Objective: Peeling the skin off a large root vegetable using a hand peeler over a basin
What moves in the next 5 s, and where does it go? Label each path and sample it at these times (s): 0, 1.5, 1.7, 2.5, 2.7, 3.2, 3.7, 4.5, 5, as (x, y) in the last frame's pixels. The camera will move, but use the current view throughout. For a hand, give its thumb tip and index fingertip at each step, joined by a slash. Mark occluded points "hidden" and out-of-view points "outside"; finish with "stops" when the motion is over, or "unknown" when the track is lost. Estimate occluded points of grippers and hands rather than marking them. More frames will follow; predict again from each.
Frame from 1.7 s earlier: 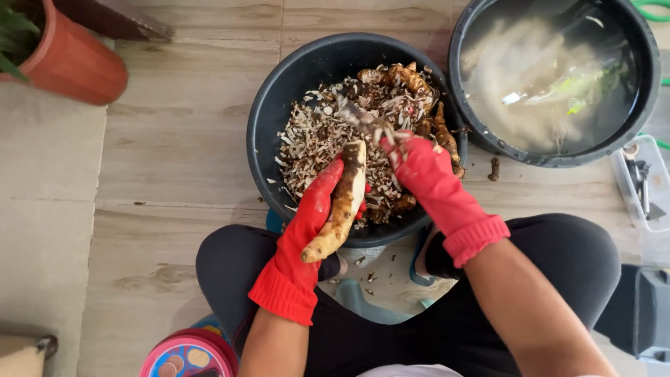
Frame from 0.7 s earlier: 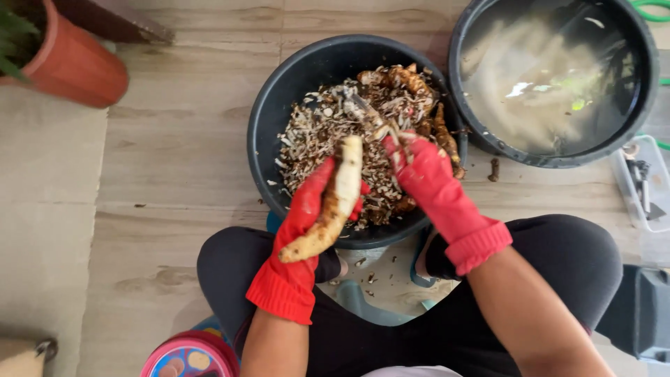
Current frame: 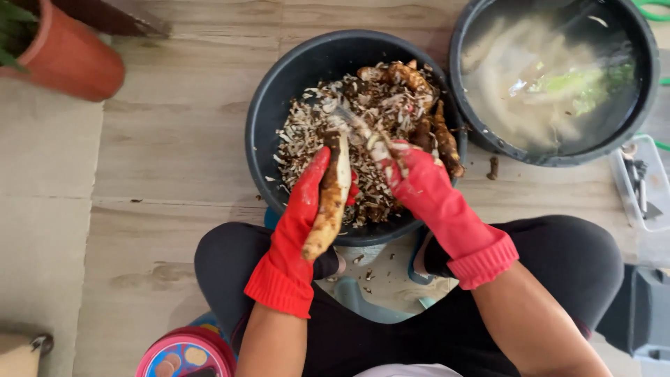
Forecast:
long curved root vegetable: (333, 196) (326, 188) (329, 190) (331, 198) (325, 192) (330, 192) (343, 188) (329, 181) (327, 181)
yellow-handled metal peeler: (377, 142) (370, 142) (350, 167) (359, 151) (357, 157) (358, 147) (375, 128) (352, 157) (367, 127)
left hand: (321, 169)/(334, 150) (310, 153)/(344, 170) (316, 160)/(343, 173) (314, 163)/(344, 180) (307, 156)/(345, 177) (310, 161)/(338, 176) (327, 162)/(340, 149) (308, 163)/(338, 182) (298, 160)/(338, 187)
right hand: (389, 152)/(380, 144) (383, 148)/(383, 143) (364, 185)/(364, 177) (369, 165)/(368, 165) (372, 173)/(377, 176) (364, 170)/(366, 172) (371, 151)/(366, 163) (360, 174)/(355, 172) (380, 151)/(374, 149)

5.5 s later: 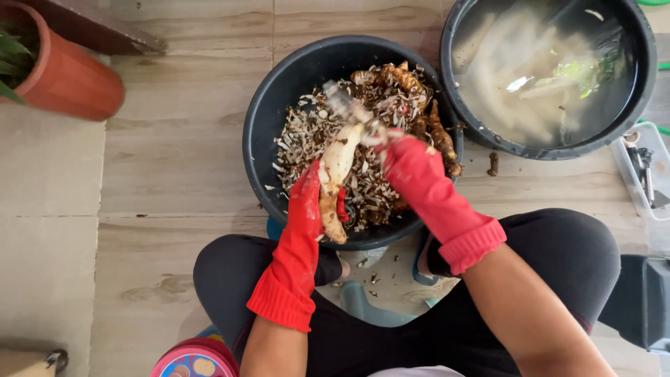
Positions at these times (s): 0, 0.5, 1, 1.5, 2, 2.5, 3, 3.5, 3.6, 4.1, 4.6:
long curved root vegetable: (333, 181) (332, 171) (330, 166) (333, 168) (338, 170) (322, 180) (322, 180) (319, 181) (322, 179) (328, 186) (317, 176)
yellow-handled metal peeler: (370, 125) (393, 111) (376, 124) (365, 133) (389, 120) (337, 174) (340, 161) (341, 163) (364, 125) (386, 114) (376, 115)
left hand: (314, 169)/(339, 172) (315, 168)/(321, 154) (340, 165)/(325, 145) (346, 173)/(322, 143) (345, 182)/(326, 150) (318, 177)/(327, 184) (301, 168)/(327, 168) (299, 164)/(336, 185) (300, 162)/(338, 190) (302, 161)/(341, 190) (299, 164)/(334, 186)
right hand: (392, 141)/(389, 136) (405, 129)/(411, 132) (400, 140)/(405, 141) (390, 142)/(382, 142) (375, 142)/(372, 149) (356, 182)/(354, 186) (361, 163)/(353, 162) (389, 136)/(384, 137) (387, 140)/(380, 143) (383, 134)/(379, 131) (375, 146)/(369, 147)

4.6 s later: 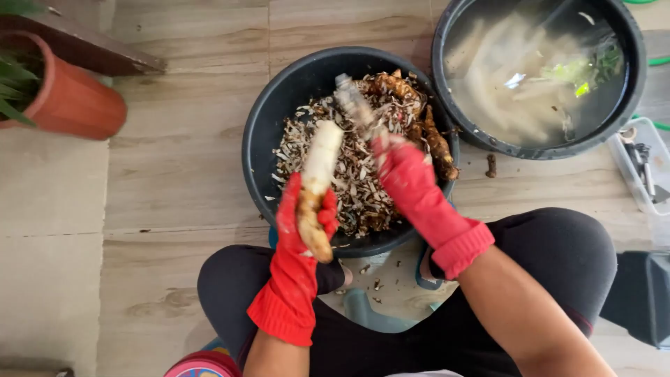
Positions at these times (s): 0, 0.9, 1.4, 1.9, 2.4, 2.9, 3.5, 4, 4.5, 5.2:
long curved root vegetable: (315, 187) (345, 209) (337, 199) (323, 147) (319, 172) (318, 181) (327, 176) (327, 171) stops
yellow-handled metal peeler: (370, 126) (384, 137) (386, 146) (371, 159) (376, 147) (363, 159) (360, 130) (348, 160) (352, 152) (356, 132)
left hand: (296, 176)/(331, 197) (332, 182)/(360, 203) (331, 193)/(342, 166) (334, 151)/(327, 130) (340, 157)/(315, 152) (336, 165)/(318, 160) (347, 171)/(323, 137) (351, 180)/(332, 143) (353, 185)/(343, 161) (342, 188)/(329, 145)
right hand: (370, 156)/(364, 157) (370, 151)/(367, 160) (375, 150)/(371, 158) (369, 152)/(362, 184) (364, 160)/(363, 156) (363, 163)/(366, 178) (377, 148)/(374, 141) (374, 152)/(376, 143) (353, 176)/(360, 161) (364, 154)/(372, 143)

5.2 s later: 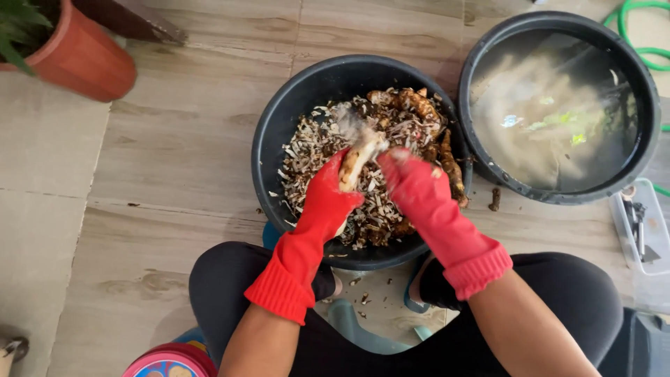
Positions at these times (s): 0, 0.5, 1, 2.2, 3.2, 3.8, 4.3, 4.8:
long curved root vegetable: (349, 180) (359, 196) (359, 183) (359, 173) (359, 177) (363, 186) (382, 193) (359, 177)
yellow-handled metal peeler: (378, 145) (379, 155) (407, 131) (375, 177) (382, 164) (419, 134) (411, 147) (373, 185)
left hand: (359, 200)/(352, 153) (378, 195)/(361, 157) (372, 208)/(360, 147) (377, 202)/(365, 174) (362, 202)/(360, 166) (371, 209)/(369, 162) (405, 221)/(384, 164) (375, 216)/(365, 170)
right hand: (382, 168)/(391, 158) (385, 164)/(379, 164) (414, 147)/(412, 142) (377, 189)/(380, 173) (391, 174)/(394, 161) (415, 149)/(417, 154) (390, 160)/(394, 171) (380, 195)/(380, 180)

